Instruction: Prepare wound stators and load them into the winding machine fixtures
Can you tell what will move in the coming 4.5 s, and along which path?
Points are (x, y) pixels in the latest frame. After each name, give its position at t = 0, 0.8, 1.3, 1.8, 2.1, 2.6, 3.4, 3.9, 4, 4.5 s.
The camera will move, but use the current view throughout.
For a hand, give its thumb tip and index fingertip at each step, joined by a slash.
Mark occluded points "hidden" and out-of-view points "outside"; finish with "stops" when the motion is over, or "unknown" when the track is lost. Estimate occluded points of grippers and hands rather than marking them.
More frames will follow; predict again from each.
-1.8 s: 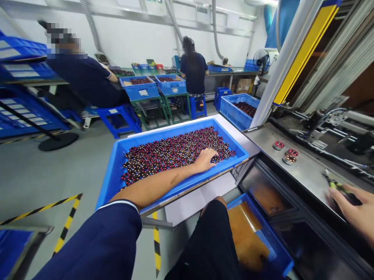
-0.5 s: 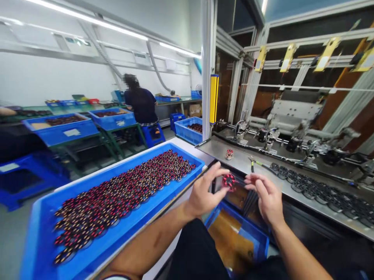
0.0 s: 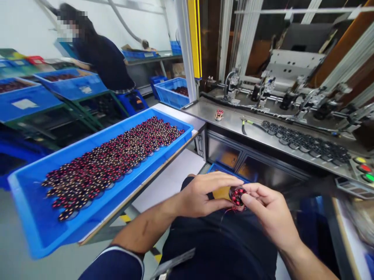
red-wound stator: (237, 195) (239, 195) (238, 186) (244, 201) (245, 191) (245, 203) (242, 202) (243, 206) (243, 206) (250, 212)
left hand: (232, 207)/(244, 186) (247, 204)/(245, 187) (245, 202)/(242, 175) (250, 223)/(252, 189) (249, 207)/(250, 183) (249, 211)/(253, 190) (248, 209)/(248, 191) (250, 216)/(250, 193) (250, 221)/(251, 194) (257, 235)/(246, 208)
right hand: (240, 196)/(236, 192) (251, 220)/(246, 218) (242, 228)/(239, 229) (254, 204)/(255, 221) (249, 209)/(252, 226) (255, 206)/(256, 212) (255, 201)/(252, 208) (251, 210)/(254, 211) (250, 210)/(254, 211) (253, 214)/(258, 216)

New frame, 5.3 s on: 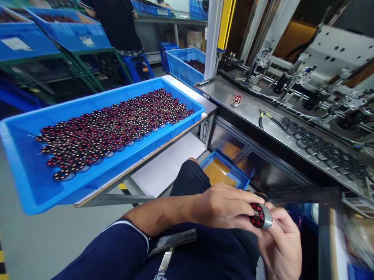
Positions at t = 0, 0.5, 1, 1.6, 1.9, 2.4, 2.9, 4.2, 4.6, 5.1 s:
red-wound stator: (261, 215) (259, 213) (254, 201) (261, 204) (263, 209) (265, 210) (258, 198) (263, 207) (268, 210) (274, 213)
left hand: (261, 229)/(255, 217) (260, 231)/(253, 215) (256, 228)/(250, 194) (265, 226)/(271, 197) (265, 231)/(271, 204) (266, 221)/(281, 208) (262, 213)/(268, 191) (264, 220)/(282, 202) (270, 232)/(282, 208) (285, 238)/(288, 208)
right hand: (266, 218)/(269, 219) (263, 216)/(268, 218) (261, 214)/(267, 219) (273, 219)/(279, 225) (278, 219)/(282, 224) (265, 216)/(283, 209) (275, 213)/(276, 201) (271, 222)/(275, 224) (274, 225)/(292, 211) (281, 221)/(288, 227)

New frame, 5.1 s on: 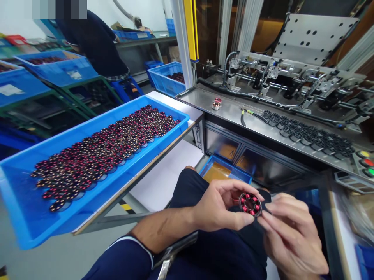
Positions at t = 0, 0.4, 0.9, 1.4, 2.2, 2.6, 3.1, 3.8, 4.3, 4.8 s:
red-wound stator: (250, 205) (253, 204) (252, 196) (255, 207) (255, 205) (253, 203) (254, 203) (257, 205) (260, 213) (258, 215)
left hand: (258, 227)/(261, 198) (263, 228)/(257, 194) (243, 199)/(261, 191) (248, 206)/(254, 203) (263, 232)/(258, 196) (257, 224)/(255, 195) (250, 223)/(254, 194) (259, 211)/(256, 198) (254, 191)/(272, 226) (253, 177)/(264, 207)
right hand: (262, 212)/(260, 216) (266, 209)/(263, 212) (263, 206)/(261, 207) (265, 214)/(265, 212) (260, 197)/(257, 209) (253, 197)/(254, 205) (265, 211)/(264, 210) (270, 214)/(266, 211) (279, 212)/(272, 215) (278, 210)/(274, 214)

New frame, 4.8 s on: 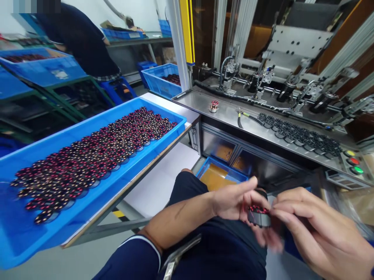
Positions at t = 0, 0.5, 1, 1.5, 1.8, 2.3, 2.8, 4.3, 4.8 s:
red-wound stator: (259, 215) (258, 194) (258, 194) (254, 188) (257, 195) (262, 204) (255, 199) (248, 203) (222, 176)
left hand: (253, 179)/(263, 207) (247, 199)/(238, 181) (268, 218)/(269, 189) (257, 205)/(259, 178) (260, 215)/(265, 186) (269, 230)/(265, 194) (261, 222)/(263, 191) (247, 213)/(261, 201) (224, 192)/(227, 172)
right hand: (278, 210)/(274, 213) (283, 196)/(280, 205) (279, 198)/(279, 205) (261, 201)/(255, 213) (273, 200)/(253, 202) (259, 212)/(273, 200) (273, 214)/(274, 219) (262, 217)/(257, 214) (258, 136)/(262, 128)

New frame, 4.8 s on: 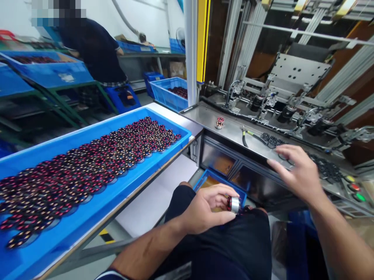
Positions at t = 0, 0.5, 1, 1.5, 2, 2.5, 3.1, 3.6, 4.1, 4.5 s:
red-wound stator: (233, 204) (211, 189) (217, 199) (246, 204) (242, 210) (243, 214) (243, 220) (245, 223) (248, 227) (249, 230)
green and black wire cutters: (247, 134) (245, 134) (268, 143) (248, 269) (257, 259) (254, 251) (253, 253) (253, 251) (255, 250) (257, 245)
left hand: (236, 222)/(238, 200) (213, 191)/(214, 183) (221, 198)/(220, 191) (253, 218)/(247, 196) (249, 227)/(244, 202) (250, 230)/(246, 206) (248, 224)/(247, 213) (248, 229)/(248, 217) (251, 235)/(254, 222) (251, 237)/(255, 226)
right hand: (267, 161)/(271, 153) (240, 138)/(246, 135) (266, 142)/(262, 144) outside/(242, 254) (250, 278)/(251, 246) (249, 267)/(249, 237) (251, 267)/(251, 238) (250, 265)/(249, 238) (251, 261)/(252, 233) (252, 256)/(254, 232)

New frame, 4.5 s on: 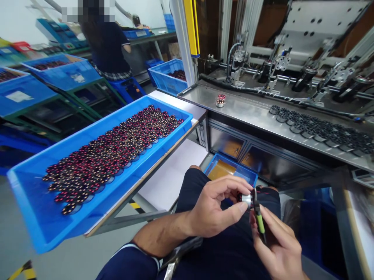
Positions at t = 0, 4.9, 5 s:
red-wound stator: (246, 201) (156, 141) (156, 141)
green and black wire cutters: (259, 217) (241, 104) (243, 104)
left hand: (248, 208)/(252, 197) (162, 143)/(162, 141) (162, 142)/(162, 140)
right hand: (254, 226)/(255, 204) (241, 109)/(248, 108) (242, 110)/(248, 109)

